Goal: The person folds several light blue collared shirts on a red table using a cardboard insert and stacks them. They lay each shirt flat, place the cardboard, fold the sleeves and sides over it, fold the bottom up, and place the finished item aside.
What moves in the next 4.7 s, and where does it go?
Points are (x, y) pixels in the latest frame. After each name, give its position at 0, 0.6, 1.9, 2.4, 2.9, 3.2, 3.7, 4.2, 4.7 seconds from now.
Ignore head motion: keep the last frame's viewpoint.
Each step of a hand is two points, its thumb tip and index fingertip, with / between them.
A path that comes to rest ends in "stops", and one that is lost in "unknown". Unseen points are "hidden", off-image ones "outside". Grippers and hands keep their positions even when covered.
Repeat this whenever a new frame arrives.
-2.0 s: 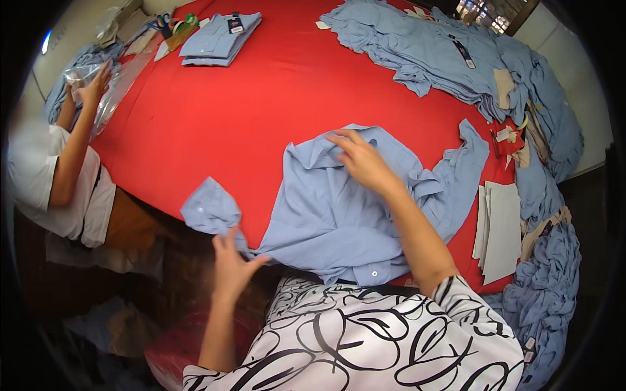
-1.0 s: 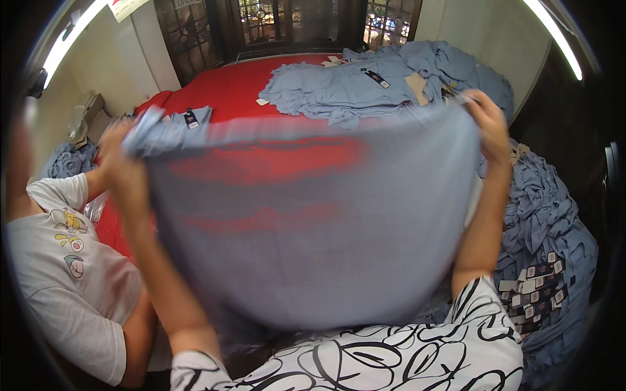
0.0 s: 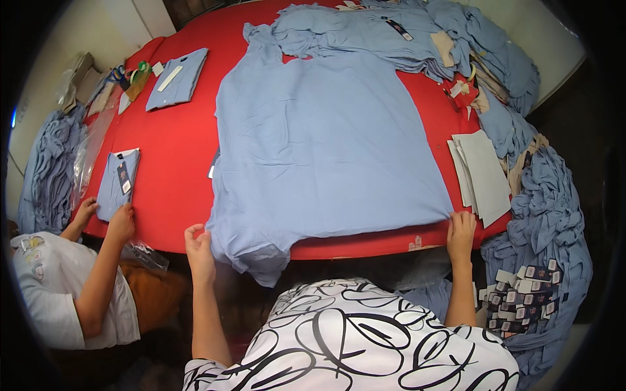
light blue shirt: (323, 152) (316, 167) (321, 166) (325, 168) (322, 175) (322, 175) (303, 176) (294, 173) (294, 173)
cardboard insert: (484, 176) (484, 176) (484, 176) (484, 176) (484, 176) (485, 175) (363, 106) (242, 168) (244, 165)
left hand: (206, 230)/(204, 225) (209, 207)/(203, 206) (216, 106)/(208, 111) (229, 146)/(219, 130) (242, 208)/(228, 186) (249, 214)/(225, 193) (206, 208)/(196, 203) (203, 208)/(199, 202) (188, 207)/(183, 198)
right hand: (450, 222)/(452, 215) (435, 217)/(439, 200) (395, 114)/(404, 103) (419, 196)/(429, 179) (445, 206)/(457, 191) (470, 198)/(482, 186) (408, 119)/(398, 105) (254, 132)/(243, 125) (257, 127)/(244, 122)

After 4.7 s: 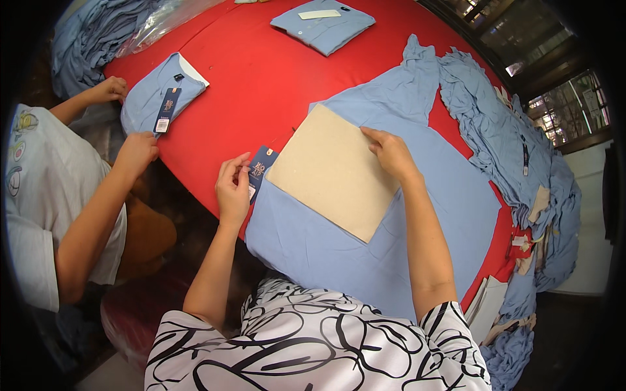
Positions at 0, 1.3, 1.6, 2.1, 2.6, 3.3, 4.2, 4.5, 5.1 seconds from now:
light blue shirt: (372, 220) (383, 210) (385, 206) (360, 218) (376, 224) (379, 242) stops
cardboard insert: (335, 172) (340, 172) (339, 171) (318, 185) (290, 153) stops
left hand: (246, 168)/(248, 155) (345, 178)/(334, 141) (344, 177)/(331, 142) (319, 175)/(316, 137) (316, 158)/(332, 134) (323, 165)/(321, 166) (311, 176)/(317, 160) (314, 178)/(318, 159) (319, 180)/(317, 158)
right hand: (373, 146)/(365, 129) (409, 111)/(416, 110) (400, 111)/(407, 113) (338, 147)/(341, 129) (332, 182)/(335, 166) (483, 271)/(490, 263) (395, 267)/(412, 250) (432, 261)/(433, 250) (372, 267)/(380, 254)

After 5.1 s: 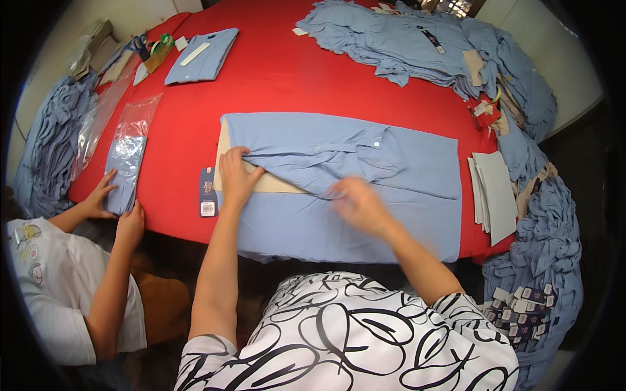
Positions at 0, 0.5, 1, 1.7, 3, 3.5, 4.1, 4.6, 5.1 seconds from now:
light blue shirt: (337, 186) (331, 161) (346, 162) (350, 158) (338, 166) (336, 162) (318, 152) (332, 150) (329, 148)
left hand: (261, 167)/(248, 152) (238, 133)/(244, 146) (246, 156)/(243, 149) (238, 152)/(232, 146) (242, 151)/(233, 147) (247, 150)/(239, 146) (249, 146)/(242, 147) (248, 146)/(243, 147) (246, 154)/(244, 142)
right hand: (341, 205)/(339, 189) (306, 124)/(308, 119) (415, 236)/(420, 232) (439, 169)/(449, 160) (385, 120)/(385, 114) (276, 153)/(277, 152) (283, 67)/(288, 63) (383, 78)/(380, 71) (370, 84)/(373, 65)

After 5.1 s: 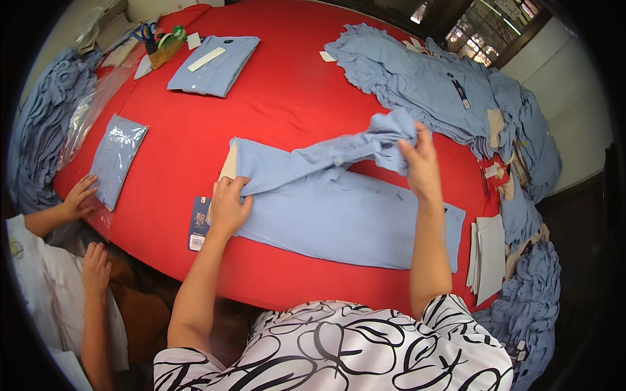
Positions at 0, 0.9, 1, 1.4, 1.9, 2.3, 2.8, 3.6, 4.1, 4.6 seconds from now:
light blue shirt: (342, 210) (352, 218) (352, 218) (350, 216) (326, 211) (324, 210) (321, 209) (343, 221) (326, 213) (332, 215)
left hand: (248, 196)/(248, 182) (238, 194)/(240, 183) (236, 194)/(241, 182) (239, 195)/(243, 182) (236, 195)/(241, 181) (237, 196)/(244, 180) (287, 194)/(293, 177) (419, 213)/(418, 205) (343, 191)/(340, 178) (342, 228)/(349, 201)
right hand: (399, 147)/(406, 123) (441, 248)/(456, 245) (440, 248)/(454, 248) (447, 247)/(457, 247) (364, 234)/(377, 212) (408, 225)/(417, 220) (411, 226)/(410, 219) (416, 239)/(420, 225) (402, 223)/(402, 214) (377, 254)/(382, 250)

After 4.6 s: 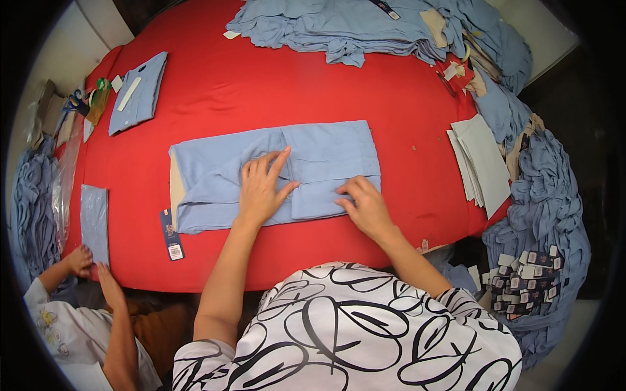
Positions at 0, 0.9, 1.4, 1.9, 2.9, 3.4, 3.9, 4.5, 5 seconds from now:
light blue shirt: (279, 176) (277, 176) (278, 176) (277, 175) (212, 170) (233, 176) (271, 172) (303, 167) (298, 182)
left hand: (295, 184)/(290, 155) (302, 196)/(296, 162) (299, 200)/(296, 161) (299, 205)/(297, 161) (192, 165)/(188, 158) (193, 188)/(184, 193) (232, 208)/(222, 184) (279, 205)/(270, 191) (278, 139)/(272, 130)
right hand: (343, 197)/(347, 192) (352, 198)/(360, 196) (349, 199)/(353, 198) (345, 196)/(351, 193) (259, 194)/(246, 164) (278, 175)/(279, 152) (330, 144)/(334, 146) (316, 117)/(319, 113) (310, 130)/(310, 120)

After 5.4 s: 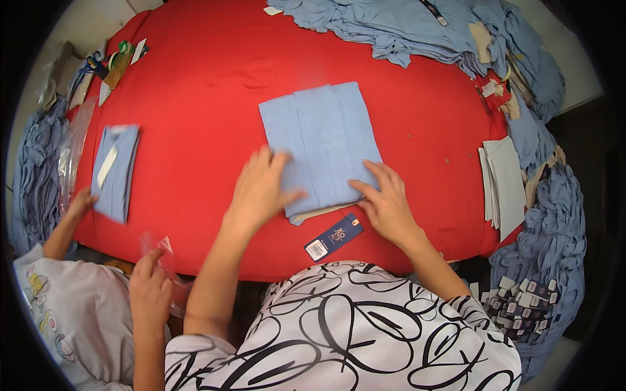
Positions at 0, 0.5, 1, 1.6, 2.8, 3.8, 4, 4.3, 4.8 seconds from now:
light blue shirt: (321, 149) (325, 146) (327, 143) (322, 149) (336, 183) (152, 104) (145, 92) stops
light blue shirt: (399, 22) (399, 22) (399, 22) (399, 22) (399, 22) (399, 22) (391, 9) (396, 15) (356, 133)
left hand: (297, 186)/(289, 155) (299, 221)/(297, 205) (295, 216)/(294, 200) (281, 211)/(283, 199) (290, 122)/(293, 121) (133, 71)/(133, 71) (144, 58)/(144, 48) (290, 41)/(296, 52) (201, 226)/(207, 218)
right hand: (362, 201)/(352, 181) (386, 191)/(375, 183) (381, 195)/(377, 183) (383, 144)/(386, 136) (371, 116)/(369, 117) (224, 26)/(226, 19) (359, 9)/(369, 7) (360, 49)/(370, 53) (373, 149)/(373, 129)

